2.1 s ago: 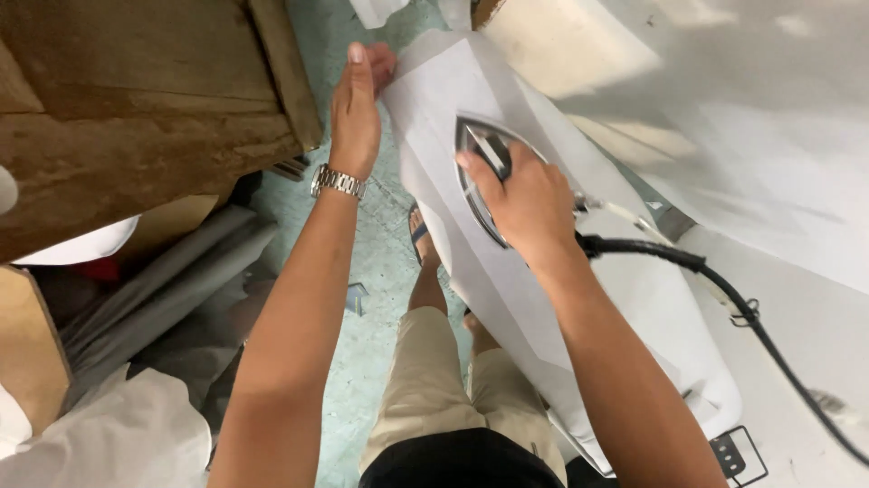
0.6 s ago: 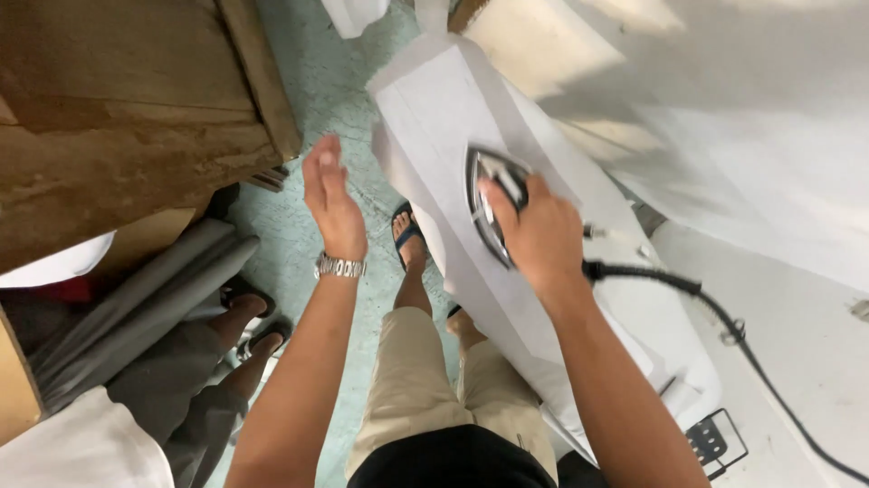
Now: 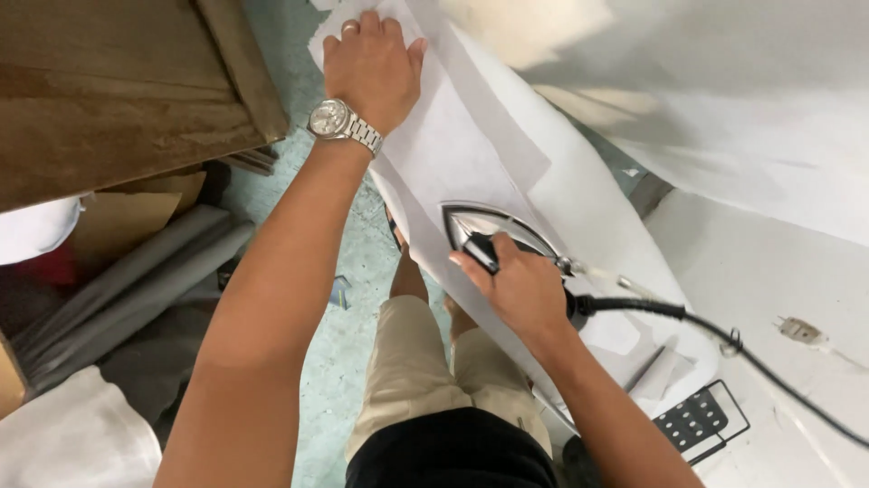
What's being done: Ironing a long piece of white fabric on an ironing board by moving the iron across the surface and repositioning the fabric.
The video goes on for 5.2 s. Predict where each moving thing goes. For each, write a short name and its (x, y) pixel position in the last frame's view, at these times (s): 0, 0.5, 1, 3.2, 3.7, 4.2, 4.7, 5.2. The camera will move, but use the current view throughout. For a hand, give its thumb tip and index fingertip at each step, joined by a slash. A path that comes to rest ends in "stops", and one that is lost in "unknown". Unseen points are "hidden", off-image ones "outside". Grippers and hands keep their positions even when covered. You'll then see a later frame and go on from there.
black and chrome steam iron: (511, 258) (528, 204) (487, 238) (554, 317) (588, 331) (611, 337) (635, 357) (647, 357)
left hand: (422, 41)/(389, 40) (410, 17)/(392, 13) (437, 55)/(403, 37) unknown
right hand: (456, 264)/(502, 258) (491, 180)/(526, 195) (433, 237)/(478, 232) (494, 331)/(518, 318) (537, 329)/(578, 332) (574, 335)/(610, 334) (604, 356)/(626, 347) (616, 357)/(634, 348)

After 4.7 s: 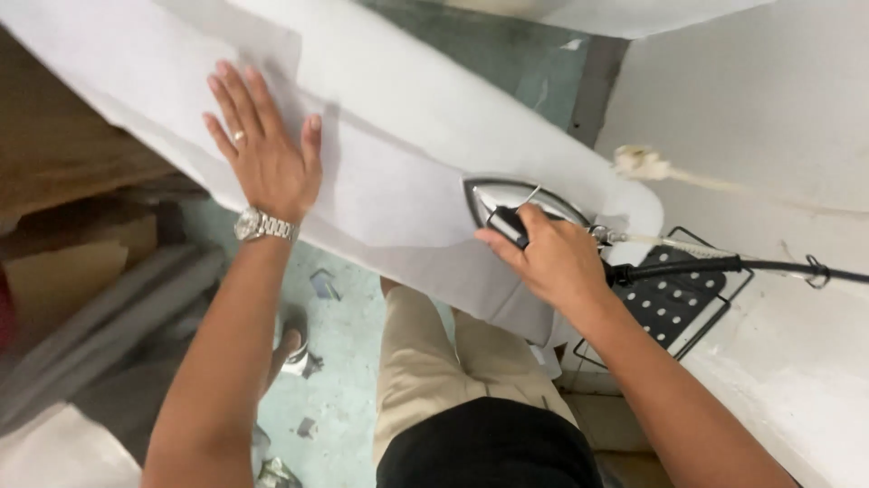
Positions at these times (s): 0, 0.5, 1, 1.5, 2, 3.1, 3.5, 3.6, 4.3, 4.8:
black and chrome steam iron: (532, 226) (538, 220) (492, 214) (430, 231) (410, 235) (498, 242) (509, 228) (519, 218) (455, 204) (288, 90)
left hand: (307, 108)/(239, 60) (304, 104)/(234, 62) (273, 90)/(210, 51) (285, 84)/(232, 57) (244, 78)/(218, 54) (247, 85)/(220, 52) (241, 86)/(206, 53) (240, 82)/(205, 50) (199, 68)/(161, 27) (73, 4)/outside
right hand: (485, 237)/(528, 220) (490, 230)/(531, 216) (433, 241)/(478, 223) (367, 265)/(415, 230) (350, 273)/(404, 243) (452, 263)/(497, 261) (456, 234)/(498, 230) (468, 212)/(507, 213) (403, 225)/(458, 209) (230, 96)/(305, 101)

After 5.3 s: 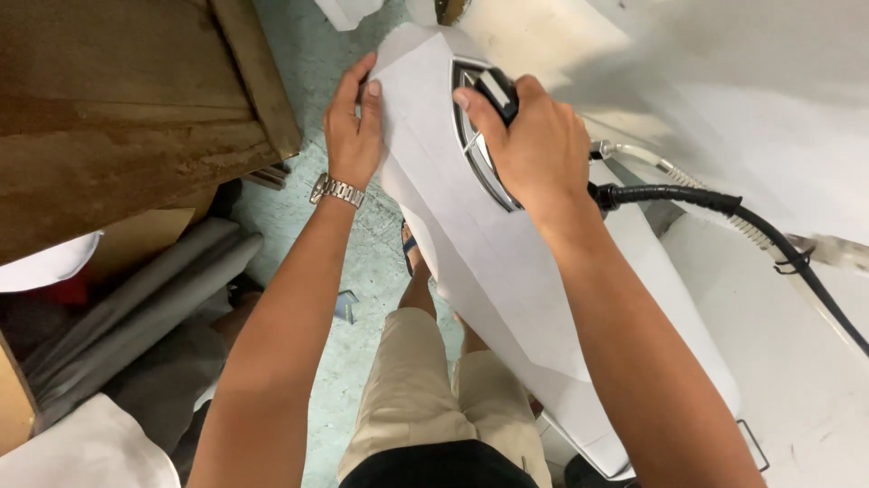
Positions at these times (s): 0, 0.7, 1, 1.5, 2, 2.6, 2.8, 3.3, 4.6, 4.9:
black and chrome steam iron: (505, 133) (456, 105) (419, 119) (448, 161) (505, 220) (561, 278) (579, 340) (625, 390) (697, 399) (727, 418)
left hand: (374, 83)/(371, 53) (318, 85)/(326, 76) (333, 156)/(392, 151) (320, 160)/(377, 149) (317, 158)/(364, 147) (485, 131)/(464, 77) (480, 122)/(456, 73) (477, 119)/(440, 67) (511, 273)/(500, 232) (518, 276)/(513, 232)
right hand: (463, 94)/(516, 122) (411, 58)/(466, 89) (354, 81)/(413, 101) (404, 123)/(458, 136) unknown

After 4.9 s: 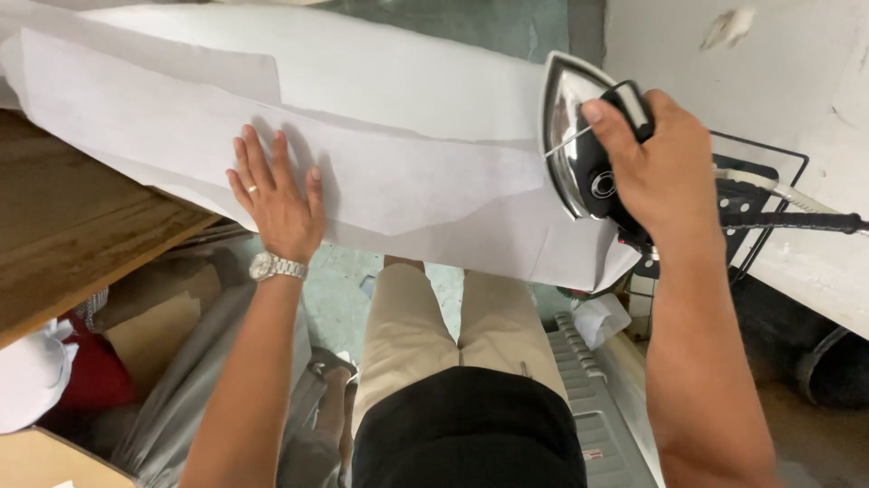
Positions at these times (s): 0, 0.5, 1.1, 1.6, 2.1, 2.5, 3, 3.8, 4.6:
black and chrome steam iron: (600, 146) (586, 155) (524, 133) (531, 154) (495, 158) (422, 159) (223, 92) (353, 146) (513, 192)
left hand: (315, 168)/(280, 133) (324, 163)/(293, 129) (326, 163)/(288, 128) (327, 163)/(287, 125) (329, 157)/(290, 122) (198, 104)/(148, 64) (74, 68)/(50, 35) (132, 30)/outside (230, 159)/(168, 121)
right hand: (588, 105)/(621, 141) (556, 141)/(598, 150) (461, 181)/(510, 147) (483, 189)/(526, 157) (439, 192)/(483, 162) (353, 188)/(408, 163) (126, 108)/(200, 88) (283, 166)/(340, 150) (455, 216)/(504, 197)

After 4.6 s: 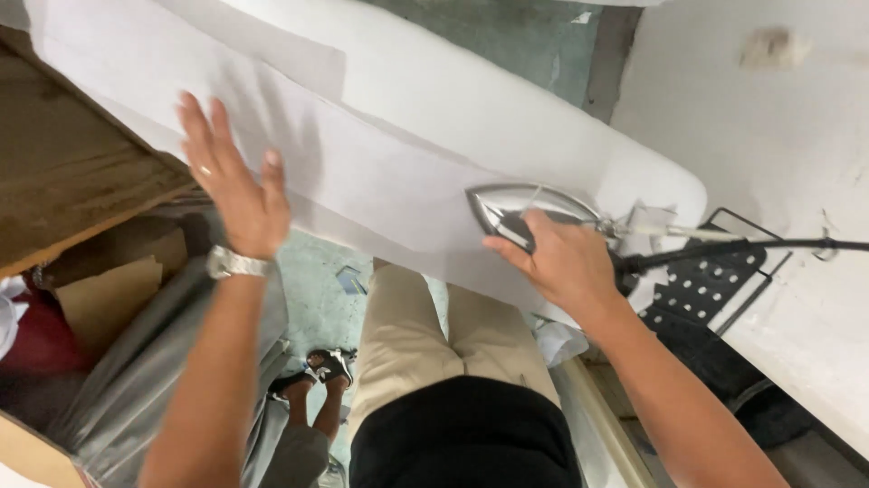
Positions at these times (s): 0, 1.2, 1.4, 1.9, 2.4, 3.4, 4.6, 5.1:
black and chrome steam iron: (540, 232) (538, 226) (535, 221) (557, 214) (603, 173) (514, 192) (567, 225) (567, 225)
left hand: (268, 149)/(208, 96) (534, 261)/(515, 238) (439, 233)/(425, 215) (459, 221)/(450, 184) (452, 193)/(435, 151) (363, 134)/(324, 93) (372, 140)/(334, 102) (423, 243)/(417, 207)
right hand: (489, 250)/(533, 237) (571, 224)/(575, 217) (498, 243)/(526, 214) (520, 215)/(563, 217) (565, 162)/(613, 181) (466, 196)/(519, 207) (670, 254)/(635, 247) (585, 413)/(567, 406)

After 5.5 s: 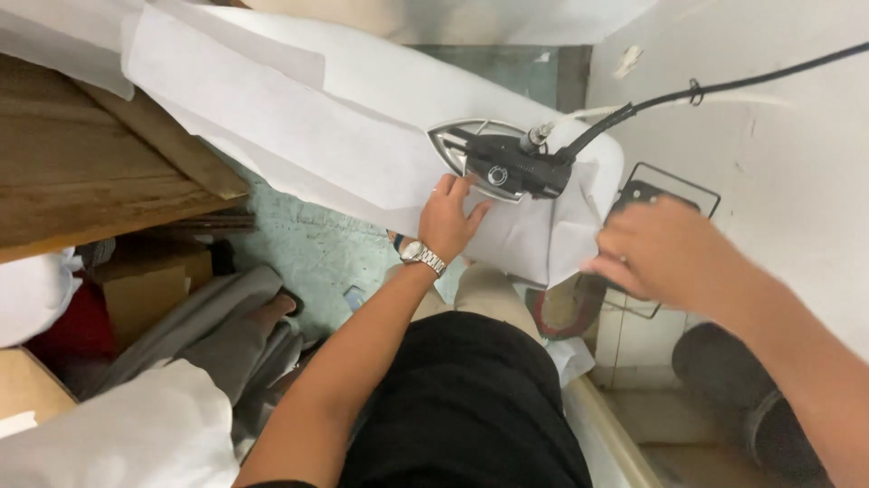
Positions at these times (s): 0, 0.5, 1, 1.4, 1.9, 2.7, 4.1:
black and chrome steam iron: (496, 159) (485, 155) (503, 135) (501, 115) (434, 150) (431, 150) (180, 25)
left hand: (489, 203)/(478, 180) (453, 210)/(438, 194) (438, 195)/(424, 176) (430, 210)/(418, 188) (377, 184)/(358, 161) (354, 163)/(333, 139) (133, 54)/(145, 44)
right hand: (584, 266)/(632, 275) (460, 149)/(480, 130) (472, 113)/(512, 118) (468, 100)/(507, 103) (395, 149)/(440, 146) (389, 148)/(435, 146) (112, 13)/(184, 21)

